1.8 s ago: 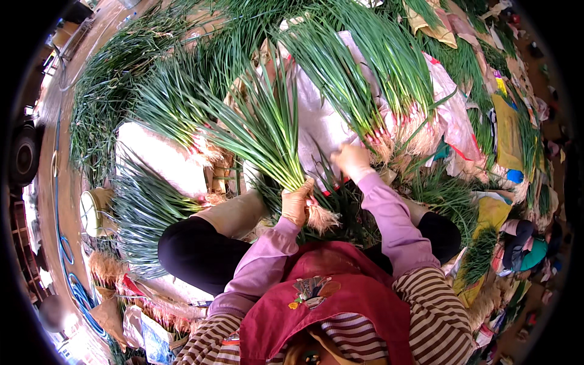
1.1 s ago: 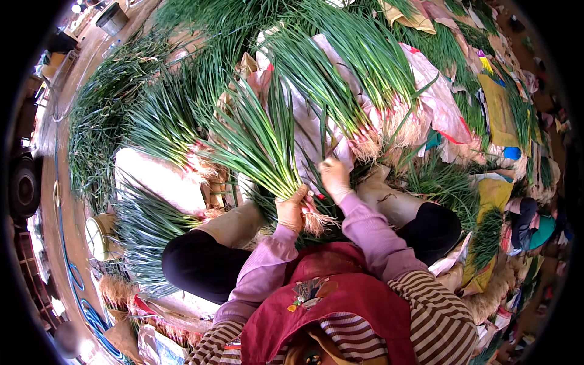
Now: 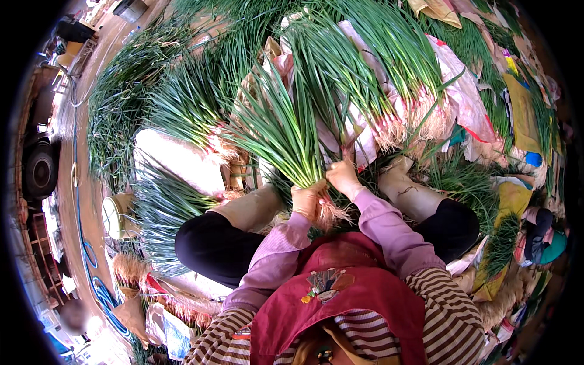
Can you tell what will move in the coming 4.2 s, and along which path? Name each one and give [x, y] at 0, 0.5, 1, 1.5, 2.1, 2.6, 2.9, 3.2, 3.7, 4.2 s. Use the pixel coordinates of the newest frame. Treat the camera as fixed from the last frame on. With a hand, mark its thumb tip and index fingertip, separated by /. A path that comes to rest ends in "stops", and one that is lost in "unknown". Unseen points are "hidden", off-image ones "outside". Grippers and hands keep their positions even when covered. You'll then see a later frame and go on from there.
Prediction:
left hand: [323, 182]/[323, 184] [317, 181]/[313, 179] [318, 178]/[317, 179] [316, 180]/[316, 183] [322, 178]/[322, 179] [327, 175]/[327, 172] [326, 176]/[330, 176] [321, 177]/[326, 177] [323, 181]/[327, 187] [325, 181]/[326, 178]
right hand: [327, 173]/[329, 177] [326, 138]/[338, 138] [313, 171]/[323, 174] [327, 147]/[335, 143] [325, 167]/[331, 174] [359, 146]/[362, 145] [337, 154]/[338, 160] [341, 185]/[343, 183] [335, 150]/[329, 156] [361, 169]/[364, 166]

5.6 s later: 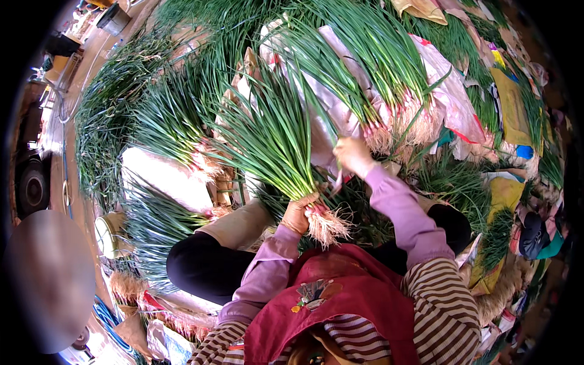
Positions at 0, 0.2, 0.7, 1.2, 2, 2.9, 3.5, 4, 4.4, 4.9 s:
bunch of green onions: [278, 159] [282, 160] [281, 158] [282, 158] [283, 160] [282, 161] [281, 157] [278, 160] [283, 160] [266, 160]
left hand: [315, 194]/[321, 189] [315, 195]/[320, 196] [316, 195]/[321, 191] [319, 196]/[324, 196] [319, 194]/[324, 194] [317, 196]/[323, 191] [314, 196]/[319, 191] [310, 194]/[316, 180] [316, 192]/[322, 192] [282, 205]/[297, 187]
right hand: [335, 150]/[338, 155] [320, 176]/[324, 179] [358, 116]/[364, 117] [320, 178]/[326, 182] [331, 166]/[330, 168] [338, 153]/[343, 158] [349, 157]/[356, 158] [351, 153]/[351, 156] [329, 168]/[341, 173] [355, 176]/[362, 173]

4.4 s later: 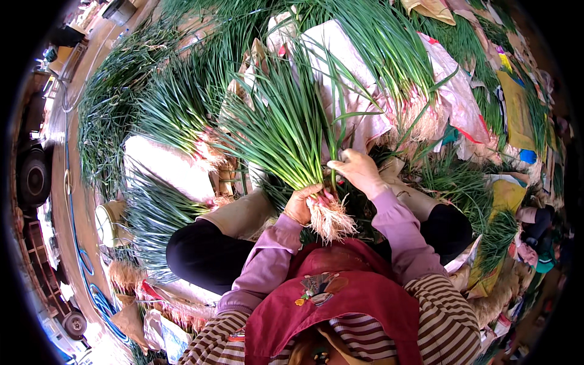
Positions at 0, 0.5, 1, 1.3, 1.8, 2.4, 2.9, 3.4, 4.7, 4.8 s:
bunch of green onions: [287, 151] [271, 150] [268, 148] [277, 152] [296, 152] [298, 149] [298, 145] [297, 139] [304, 146] [304, 148]
left hand: [319, 184]/[325, 185] [285, 195]/[300, 178] [283, 198]/[298, 181] [298, 195]/[310, 176] [321, 190]/[329, 189] [324, 190]/[335, 181] [317, 187]/[330, 174] [322, 183]/[333, 170] [324, 183]/[335, 183] [324, 184]/[334, 186]
right hand: [333, 161]/[344, 166] [359, 170]/[365, 167] [311, 125]/[320, 124] [358, 130]/[359, 137] [346, 177]/[350, 179] [366, 123]/[366, 124] [352, 155]/[356, 158] [365, 107]/[366, 109] [342, 161]/[350, 165] [340, 164]/[346, 169]

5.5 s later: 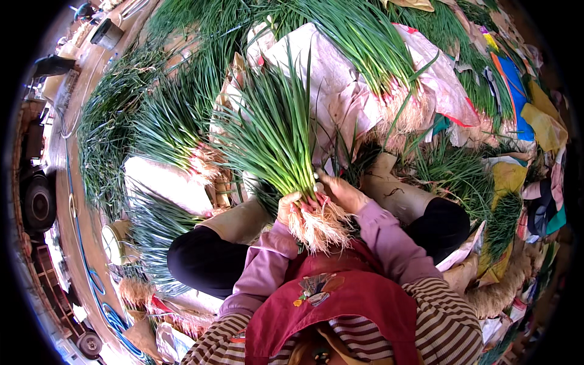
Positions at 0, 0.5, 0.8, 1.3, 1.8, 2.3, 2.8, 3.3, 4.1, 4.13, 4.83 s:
bunch of green onions: [283, 159] [286, 154] [260, 147] [260, 144] [250, 153] [261, 154] [271, 153] [275, 158] [258, 161] stops
pile of green onions: [381, 60] [381, 60] [381, 60] [376, 37] [351, 69] stops
left hand: [297, 192]/[318, 190] [311, 191]/[325, 192] [286, 198]/[309, 191] [272, 185]/[295, 159] [272, 189]/[285, 178] [286, 187]/[301, 173] [295, 185]/[309, 184] [303, 193]/[318, 190] [285, 194]/[301, 182] [285, 194]/[302, 184] [280, 191]/[291, 181]
right hand: [322, 172]/[314, 182] [330, 150]/[331, 156] [376, 151]/[386, 137] [420, 75]/[425, 55] [381, 134]/[379, 129] [347, 128]/[351, 128] [313, 167]/[314, 170] [308, 146]/[311, 151] [315, 125]/[320, 124] [311, 133]/[315, 135] [321, 140]/[328, 142]

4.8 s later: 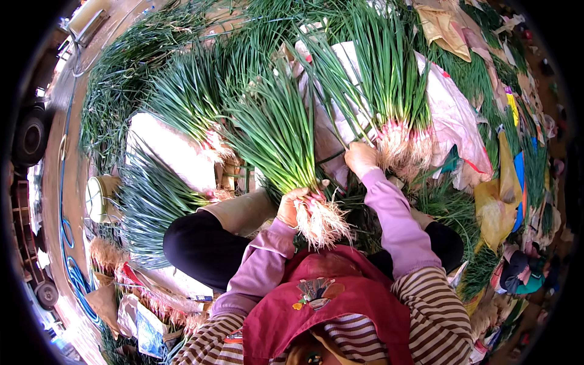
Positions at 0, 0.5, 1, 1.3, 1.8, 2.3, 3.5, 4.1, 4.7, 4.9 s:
bunch of green onions: [285, 155] [291, 155] [292, 158] [294, 155] [296, 152] [290, 154] [295, 154] stops
left hand: [304, 189]/[317, 182] [308, 192]/[320, 191] [313, 195]/[323, 186] [314, 194]/[327, 186] [308, 194]/[324, 183] [310, 189]/[325, 186] [318, 195]/[330, 185] [314, 193]/[326, 197] [307, 189]/[330, 184] [313, 191]/[335, 187]
right hand: [347, 151]/[352, 154] [318, 174]/[318, 178] [353, 164]/[364, 162] [358, 156]/[361, 155] [375, 204]/[377, 197] [356, 160]/[361, 161] [361, 177]/[367, 175] [337, 172]/[340, 177] [400, 129]/[404, 131] [368, 167]/[372, 166]

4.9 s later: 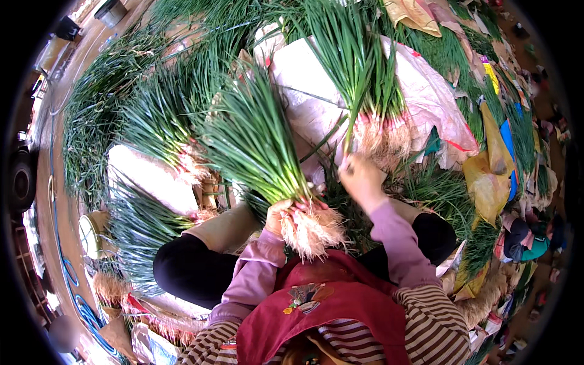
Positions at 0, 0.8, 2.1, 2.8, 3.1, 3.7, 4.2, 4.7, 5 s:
left hand: [286, 202]/[310, 194] [283, 205]/[307, 191] [283, 202]/[299, 206] [277, 209]/[301, 193] [285, 204]/[309, 191] [285, 204]/[305, 196] [288, 205]/[305, 201] stops
right hand: [344, 167]/[347, 165] [335, 166]/[343, 169] [326, 174]/[321, 177] [354, 156]/[353, 157] [372, 118]/[374, 116] [350, 168]/[353, 173] [336, 164]/[340, 169] [326, 168]/[332, 172] [374, 118]/[375, 121]

